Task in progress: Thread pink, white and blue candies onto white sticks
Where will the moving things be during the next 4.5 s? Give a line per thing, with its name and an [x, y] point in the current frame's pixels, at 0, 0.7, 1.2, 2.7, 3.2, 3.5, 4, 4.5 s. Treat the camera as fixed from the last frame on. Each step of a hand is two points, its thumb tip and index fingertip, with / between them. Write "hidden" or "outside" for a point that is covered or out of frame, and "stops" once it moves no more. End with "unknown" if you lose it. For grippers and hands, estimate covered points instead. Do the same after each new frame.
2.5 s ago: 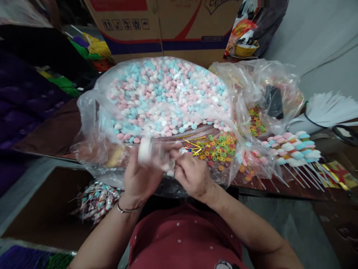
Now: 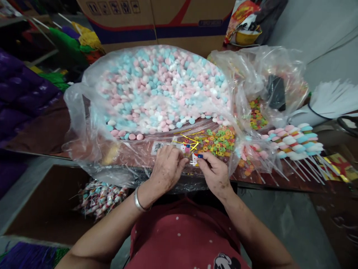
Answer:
clear printed candy wrapper: [187, 158] [195, 170] [199, 175] [183, 164] [181, 166] [181, 176] [180, 185] [182, 210]
candy skewer with blue tip: hidden hidden hidden [233, 156] [213, 163] [211, 172] [205, 176] [203, 194]
left hand: [185, 157]/[182, 155] [197, 170]/[193, 176] [195, 174]/[193, 181] [180, 163]/[180, 167] [180, 167]/[177, 172] [181, 170]/[177, 176] [188, 183]/[190, 183] [201, 205]/[201, 195]
right hand: [199, 158]/[197, 160] [200, 167]/[202, 171] [211, 172]/[211, 175] [273, 168]/[267, 165] [252, 169]/[244, 168] [247, 171]/[237, 169] [235, 172]/[229, 173] [226, 182]/[225, 187]

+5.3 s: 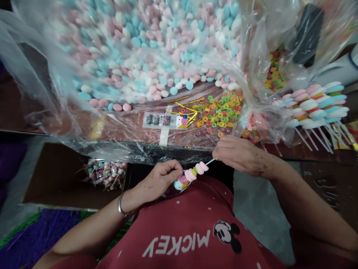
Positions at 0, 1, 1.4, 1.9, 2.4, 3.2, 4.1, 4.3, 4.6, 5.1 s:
clear printed candy wrapper: [174, 188] [157, 111] [147, 117] [152, 120] [155, 117] [145, 108] [156, 104] [149, 111] [150, 113] [157, 112]
candy skewer with blue tip: [191, 175] [182, 134] [173, 136] [170, 135] [175, 130] [171, 131] [176, 126] [172, 130] [171, 130] [172, 126]
left hand: [183, 170]/[179, 179] [144, 131]/[146, 125] [150, 99]/[156, 106] [153, 100]/[158, 110] [165, 106]/[170, 112] [160, 99]/[161, 110] [164, 105]/[172, 112] [143, 91]/[154, 100] [158, 94]/[156, 109] [177, 106]/[173, 111]
right hand: [217, 159]/[219, 164] [209, 150]/[205, 153] [201, 155]/[197, 160] [195, 157]/[191, 161] [196, 151]/[192, 156] [195, 152]/[190, 155] [190, 149]/[189, 156] [192, 152]/[190, 159] [190, 151]/[188, 159] [189, 148]/[187, 153]

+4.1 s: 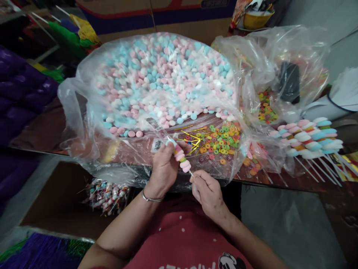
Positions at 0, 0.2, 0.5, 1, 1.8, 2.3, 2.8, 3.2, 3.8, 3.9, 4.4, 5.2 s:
clear printed candy wrapper: [164, 137] [158, 142] [159, 144] [165, 142] [174, 154] [172, 149] [182, 141] [198, 154] [190, 148] [189, 146] [183, 141] [209, 145]
candy skewer with blue tip: [180, 155] [176, 158] [175, 158] [176, 154] [178, 157] [174, 150] [182, 142] [198, 154] [190, 147] [188, 146] [182, 141] [209, 145]
left hand: [172, 139]/[177, 143] [155, 128]/[163, 132] [167, 129]/[164, 140] [182, 139]/[177, 141] [180, 141]/[178, 141] [182, 143]/[184, 145] [196, 151]/[197, 154] [197, 174]/[184, 183] [191, 188]/[190, 189] [188, 189]/[191, 187] [173, 153]/[173, 162] [195, 156]/[196, 165]
right hand: [193, 176]/[191, 183] [194, 179]/[192, 186] [192, 177]/[190, 186] [192, 175]/[189, 180] [188, 171]/[189, 178] [189, 178]/[188, 187] [189, 173]/[182, 171] [195, 188]/[183, 180] [198, 185]/[201, 192] [196, 186]/[202, 196] [197, 133]/[195, 135] [197, 155]/[194, 154]

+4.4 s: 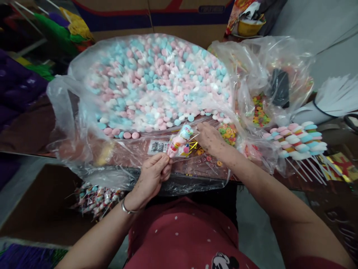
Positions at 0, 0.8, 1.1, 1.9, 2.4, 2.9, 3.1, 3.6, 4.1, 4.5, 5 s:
clear printed candy wrapper: [181, 143] [206, 147] [208, 150] [197, 169] [201, 167] [205, 165] [202, 171] [161, 179] [32, 187] hidden hidden
candy skewer with blue tip: [180, 143] [206, 147] [208, 150] [197, 169] [201, 167] [205, 165] [201, 173] [161, 177] [32, 187] hidden hidden
gold twist tie: hidden [192, 158] [191, 158] [183, 177] [185, 182] [189, 190] [192, 195] [161, 206] hidden hidden hidden
clear printed candy wrapper: hidden hidden hidden hidden hidden hidden hidden hidden [163, 151] [163, 151] [177, 147]
left hand: [171, 155]/[170, 164] [193, 159]/[194, 167] [193, 161]/[192, 169] [183, 182]/[184, 186] [185, 209]/[188, 210] [192, 192]/[197, 184] [169, 214]/[187, 181] [153, 200]/[169, 187] [57, 194]/[36, 205] [106, 172]/[104, 167] [175, 151]/[178, 142]
right hand: [194, 135]/[192, 137] [194, 158]/[192, 156] [196, 159]/[193, 165] [188, 185]/[183, 184] [192, 211]/[192, 208] [199, 180]/[196, 180] [201, 191]/[194, 194] [168, 201]/[166, 208] [181, 148]/[180, 147] [184, 147]/[183, 147] [183, 145]/[182, 145]

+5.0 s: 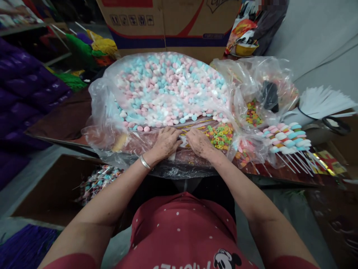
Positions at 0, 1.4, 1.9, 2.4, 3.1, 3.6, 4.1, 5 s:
clear printed candy wrapper: [182, 140] [191, 147] [207, 172] [213, 178] [198, 177] [187, 175] [184, 177] [182, 179]
candy skewer with pink tip: hidden hidden hidden hidden [236, 162] [218, 164] [218, 166] [214, 168]
left hand: [180, 142]/[183, 135] [194, 150]/[190, 143] [205, 171]/[204, 176] [203, 176]/[206, 179] [192, 175]/[195, 177] [183, 173]/[185, 176] [182, 174]/[182, 179] [181, 175]/[179, 182]
right hand: [187, 139]/[186, 140] [200, 148]/[200, 152] [211, 167]/[211, 174] [277, 155]/[267, 153] [269, 166]/[263, 163] [250, 167]/[244, 163] [250, 167]/[245, 164] [247, 170]/[239, 168]

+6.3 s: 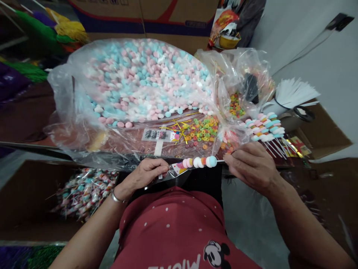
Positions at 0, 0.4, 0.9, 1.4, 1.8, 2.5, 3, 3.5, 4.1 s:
clear printed candy wrapper: [171, 172] [173, 173] [170, 173] [171, 173] [171, 172] [170, 173] [169, 177] [173, 192] [166, 199]
candy skewer with pink tip: [199, 162] [199, 159] [200, 159] [197, 159] [197, 159] [194, 163] [188, 169] [185, 180] [171, 193]
left hand: [167, 168]/[165, 175] [168, 171]/[171, 175] [166, 172]/[167, 176] [167, 172]/[169, 175] [168, 171]/[170, 175] [167, 170]/[169, 174] [168, 173]/[168, 177] [182, 187]/[182, 188] [181, 176]/[180, 176]
right hand: [228, 159]/[225, 161] [227, 159]/[224, 160] [232, 160]/[226, 158] [227, 162]/[222, 161] [227, 163]/[222, 162] [222, 165]/[219, 166] [213, 163]/[213, 168] [205, 164]/[209, 170] [185, 173]/[193, 177]

